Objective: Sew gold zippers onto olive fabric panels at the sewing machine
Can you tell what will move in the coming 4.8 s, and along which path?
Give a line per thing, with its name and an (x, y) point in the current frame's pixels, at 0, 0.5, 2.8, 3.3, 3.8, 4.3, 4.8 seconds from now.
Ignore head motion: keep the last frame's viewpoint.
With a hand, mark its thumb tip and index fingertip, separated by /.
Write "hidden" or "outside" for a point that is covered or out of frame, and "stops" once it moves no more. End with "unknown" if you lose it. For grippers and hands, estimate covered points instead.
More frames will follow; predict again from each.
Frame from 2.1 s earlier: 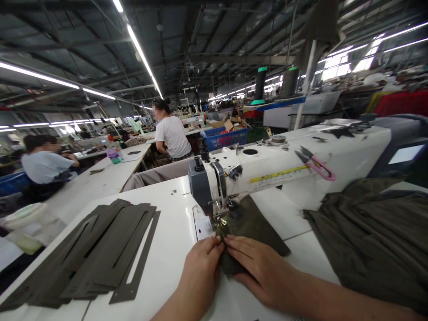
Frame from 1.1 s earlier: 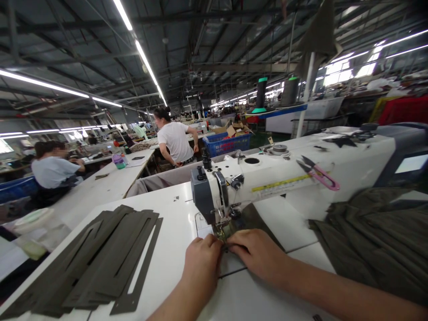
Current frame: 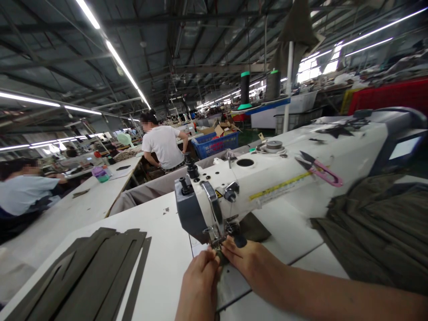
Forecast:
olive fabric panel with gold zipper: (246, 232) (246, 231) (269, 293) (264, 263) (274, 279) (270, 279) (268, 273)
left hand: (215, 266)/(224, 263) (214, 262)/(222, 264) outside (292, 307)/(299, 293) (212, 275)/(217, 263) (214, 265)/(225, 268) (216, 260)/(223, 263)

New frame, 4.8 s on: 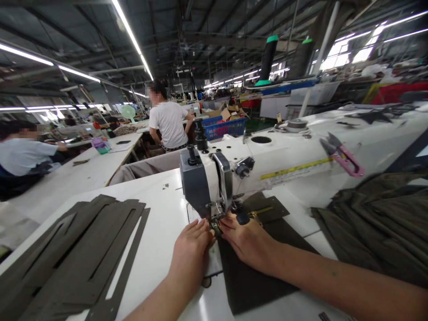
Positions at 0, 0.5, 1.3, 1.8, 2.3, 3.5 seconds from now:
olive fabric panel with gold zipper: (261, 250) (259, 249) (257, 244) (258, 244) (258, 245) (312, 313)
left hand: (211, 234)/(218, 237) (210, 234)/(217, 236) (206, 233)/(215, 232) (208, 233)/(215, 235) (206, 232)/(215, 235) (231, 309)/(238, 275)
right hand: (224, 232)/(217, 231) (222, 230)/(215, 231) (223, 229)/(216, 231) (224, 230)/(217, 230) (222, 229)/(218, 232) outside/(261, 256)

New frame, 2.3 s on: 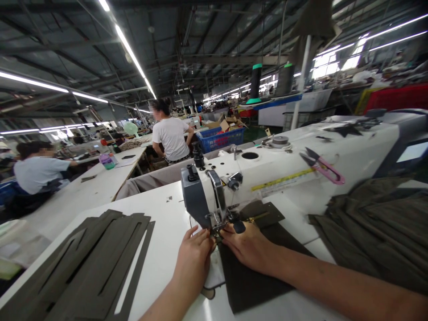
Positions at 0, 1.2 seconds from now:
olive fabric panel with gold zipper: (259, 254) (313, 320)
left hand: (210, 242)/(219, 246) (235, 317)/(241, 284)
right hand: (225, 238)/(221, 242) outside/(261, 264)

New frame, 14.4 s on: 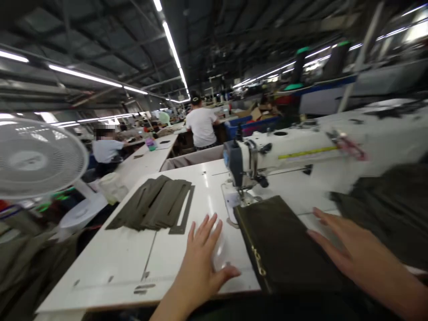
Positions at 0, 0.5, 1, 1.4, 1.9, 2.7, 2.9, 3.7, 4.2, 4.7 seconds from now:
olive fabric panel with gold zipper: (284, 245) (296, 240) (286, 231) (287, 242) (290, 242) (294, 246) (291, 242) (283, 225) (283, 233) (288, 233)
slotted olive facing strip: (183, 209) (183, 209) (184, 208) (219, 237) (228, 253) (256, 244) (256, 242) (240, 228) (248, 237) (253, 237)
left hand: (238, 269)/(225, 223) (273, 267)/(251, 207) (214, 214)/(203, 198) (229, 241)/(226, 220) (225, 271)/(233, 251) (244, 220)/(253, 218) (245, 219)/(253, 218) unknown
right hand: (317, 227)/(314, 212) (287, 194)/(289, 195) (256, 234)/(248, 211) (264, 224)/(252, 210) (263, 222)/(251, 209) (266, 226)/(249, 209) (264, 226)/(248, 208) (256, 223)/(247, 204) (266, 224)/(251, 203) (269, 227)/(251, 207)

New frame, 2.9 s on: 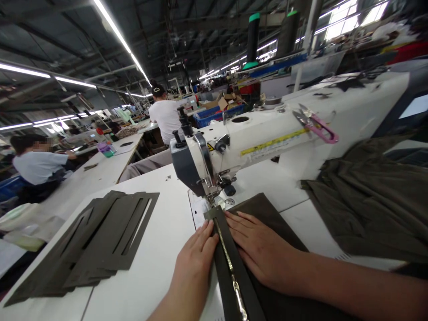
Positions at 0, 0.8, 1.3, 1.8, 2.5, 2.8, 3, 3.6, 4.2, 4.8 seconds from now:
olive fabric panel with gold zipper: (267, 259) (257, 234) (258, 247) (262, 246) (257, 222) stops
slotted olive facing strip: (230, 264) (211, 248) (221, 258) (226, 257) (229, 237) (230, 239) (230, 238) (231, 242) (231, 242) (229, 233)
right hand: (235, 248)/(214, 227) (225, 247)/(213, 221) (237, 244)/(216, 219) (241, 247)/(218, 224) (238, 228)/(217, 211) (238, 228)/(218, 211) (238, 228)/(219, 210) (237, 226)/(219, 209) (231, 217)/(216, 204) (251, 280)/(236, 280)

